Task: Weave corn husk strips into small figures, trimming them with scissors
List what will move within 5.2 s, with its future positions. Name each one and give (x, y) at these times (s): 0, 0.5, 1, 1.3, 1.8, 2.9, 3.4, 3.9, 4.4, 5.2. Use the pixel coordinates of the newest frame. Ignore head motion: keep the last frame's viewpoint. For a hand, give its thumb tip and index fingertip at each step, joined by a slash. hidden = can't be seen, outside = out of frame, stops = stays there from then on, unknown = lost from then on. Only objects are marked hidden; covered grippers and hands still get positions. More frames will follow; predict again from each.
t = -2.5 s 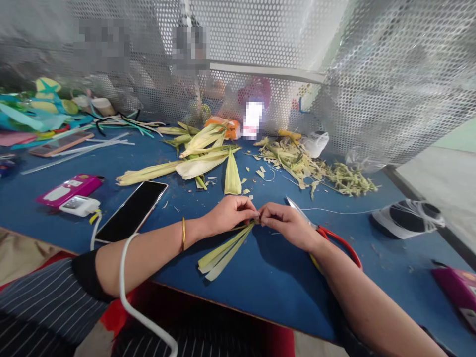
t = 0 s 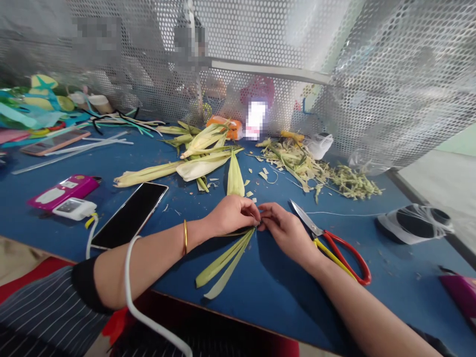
bundle of corn husk strips: (231, 258) (225, 254) (229, 249) (229, 244) (231, 242) (225, 249) (235, 261) (240, 260) (238, 256) (242, 261)
left hand: (258, 223)/(260, 221) (256, 216)/(260, 220) (260, 215)/(263, 219) (252, 206)/(250, 210) (246, 203)/(243, 209) (255, 210)/(250, 216) (261, 220)/(259, 222) (265, 220)/(260, 220) (261, 215)/(261, 215) (254, 217)/(259, 218)
right hand: (264, 219)/(257, 213) (264, 221)/(258, 212) (260, 217)/(261, 213) (273, 218)/(266, 214) (267, 220)/(266, 229) (261, 221)/(263, 234) (259, 213)/(261, 224) (262, 219)/(260, 219) (263, 217)/(263, 224) (265, 219)/(255, 214)

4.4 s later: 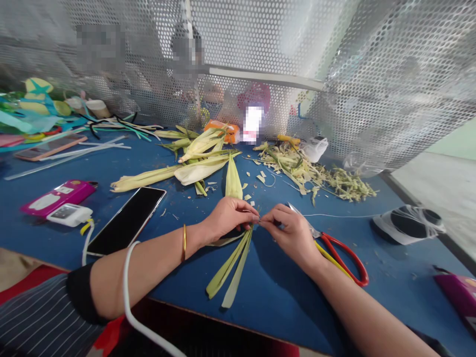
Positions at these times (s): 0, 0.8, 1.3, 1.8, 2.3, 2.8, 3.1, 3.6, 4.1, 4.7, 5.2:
bundle of corn husk strips: (237, 260) (241, 265) (241, 265) (242, 264) (242, 261) (232, 264) (235, 259) (235, 240) (239, 226) (244, 186) (240, 183)
left hand: (259, 218)/(259, 218) (253, 220)/(258, 221) (255, 215)/(260, 221) (254, 214)/(255, 218) (250, 208)/(250, 212) (256, 216)/(252, 219) (258, 210)/(254, 214) (271, 221)/(264, 218) (276, 204)/(256, 207) (265, 190)/(257, 194) (259, 185)/(252, 192)
right hand: (261, 220)/(261, 227) (264, 222)/(253, 217) (263, 222)/(253, 222) (265, 220)/(266, 227) (262, 227)/(265, 235) (255, 227)/(262, 237) (257, 224)/(262, 234) (271, 212)/(272, 220) (274, 215)/(272, 222) (292, 224)/(288, 221) (325, 248)/(318, 230)

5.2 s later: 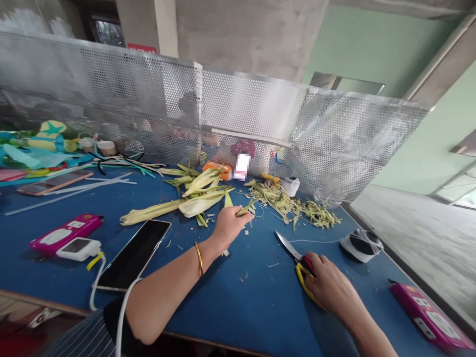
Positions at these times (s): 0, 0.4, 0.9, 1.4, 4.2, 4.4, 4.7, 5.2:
bundle of corn husk strips: (239, 214) (241, 211) (241, 213) (245, 216) (208, 183) (212, 186) (213, 187) (215, 192)
scissors with red and yellow handles: (303, 262) (305, 261) (272, 262) (268, 253) (262, 228) (232, 226) (277, 224) (283, 228)
left hand: (254, 215)/(249, 222) (252, 214)/(244, 222) (248, 212)/(246, 221) (248, 217)/(248, 226) (220, 185)/(218, 191) (222, 187)/(223, 190) (223, 188)/(224, 191) (226, 193)/(225, 199)
right hand: (312, 272)/(304, 256) (300, 271)/(298, 254) (295, 248)/(255, 257) (284, 243)/(253, 247) (263, 230)/(262, 223) (235, 231)/(233, 222) (276, 227)/(277, 223) (284, 231)/(283, 224)

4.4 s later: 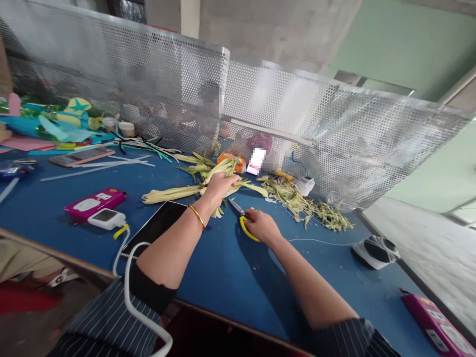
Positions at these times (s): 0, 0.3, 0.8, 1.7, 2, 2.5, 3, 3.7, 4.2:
bundle of corn husk strips: (230, 175) (230, 176) (232, 182) (236, 184) (237, 183) (238, 188) (243, 191) (265, 254) (272, 254)
scissors with red and yellow handles: (244, 216) (288, 220) (293, 224) (295, 219) (281, 217) (295, 218) (298, 217) (316, 224) (316, 224)
left hand: (240, 177)/(240, 180) (240, 178)/(241, 181) (243, 183)/(241, 189) (246, 186)/(246, 191) (247, 188)/(247, 192) (249, 191)/(249, 194) (254, 195)/(252, 199) (291, 231)/(292, 241) (288, 235)/(285, 237)
right hand: (247, 221)/(245, 213) (287, 223)/(288, 220) (295, 227)/(294, 221) (296, 222)/(295, 214) (284, 223)/(282, 217) (296, 222)/(294, 216) (298, 216)/(295, 212) (285, 219)/(280, 226) (293, 217)/(290, 224)

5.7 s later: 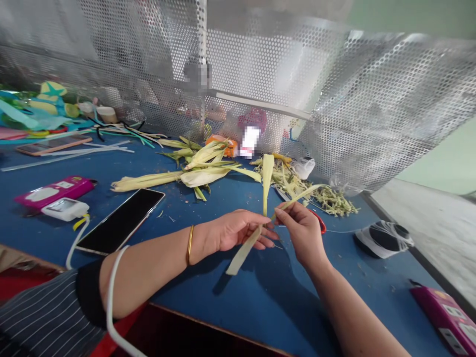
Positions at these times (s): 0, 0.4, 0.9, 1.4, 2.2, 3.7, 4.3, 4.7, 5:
bundle of corn husk strips: (265, 220) (256, 218) (271, 226) (270, 226) (263, 223) (263, 233) (268, 238) (259, 223) (255, 219)
left hand: (272, 220)/(277, 230) (261, 201)/(263, 211) (280, 224)/(279, 233) (273, 220)/(275, 229) (266, 217)/(269, 224) (261, 206)/(269, 225) (278, 233)/(280, 242) (269, 211)/(268, 217) (264, 207)/(265, 212)
right hand: (275, 208)/(278, 213) (264, 228)/(257, 234) (274, 209)/(275, 215) (275, 206)/(282, 211) (268, 225)/(263, 228) (264, 221)/(259, 229) (277, 209)/(273, 209) (259, 227)/(262, 231) (267, 221)/(263, 211)

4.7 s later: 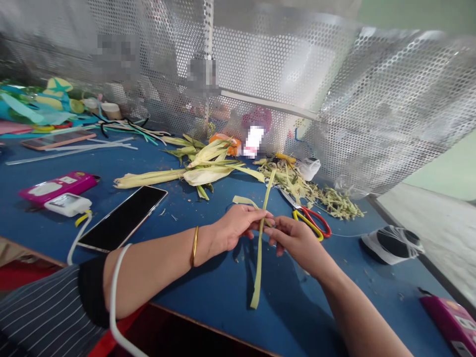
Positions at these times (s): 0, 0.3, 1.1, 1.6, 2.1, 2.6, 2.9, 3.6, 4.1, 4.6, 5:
bundle of corn husk strips: (263, 224) (259, 220) (269, 244) (259, 220) (256, 212) (257, 217) (258, 220) (256, 214) (257, 215) (257, 221) (261, 221)
left hand: (273, 212)/(272, 218) (268, 208)/(269, 213) (274, 246)/(276, 252) (271, 217)/(272, 221) (262, 208)/(267, 209) (261, 208)/(268, 207) (262, 210)/(268, 211) (259, 205)/(264, 204) (259, 205)/(264, 203) (261, 210)/(266, 211) (262, 211)/(268, 214)
right hand: (263, 228)/(265, 232) (271, 222)/(267, 212) (263, 225)/(266, 228) (266, 241)/(257, 237) (266, 237)/(259, 231) (256, 239)/(260, 245) (261, 234)/(251, 230) (263, 228)/(267, 224) (267, 226)/(265, 232) (259, 238)/(249, 237) (272, 223)/(267, 224)

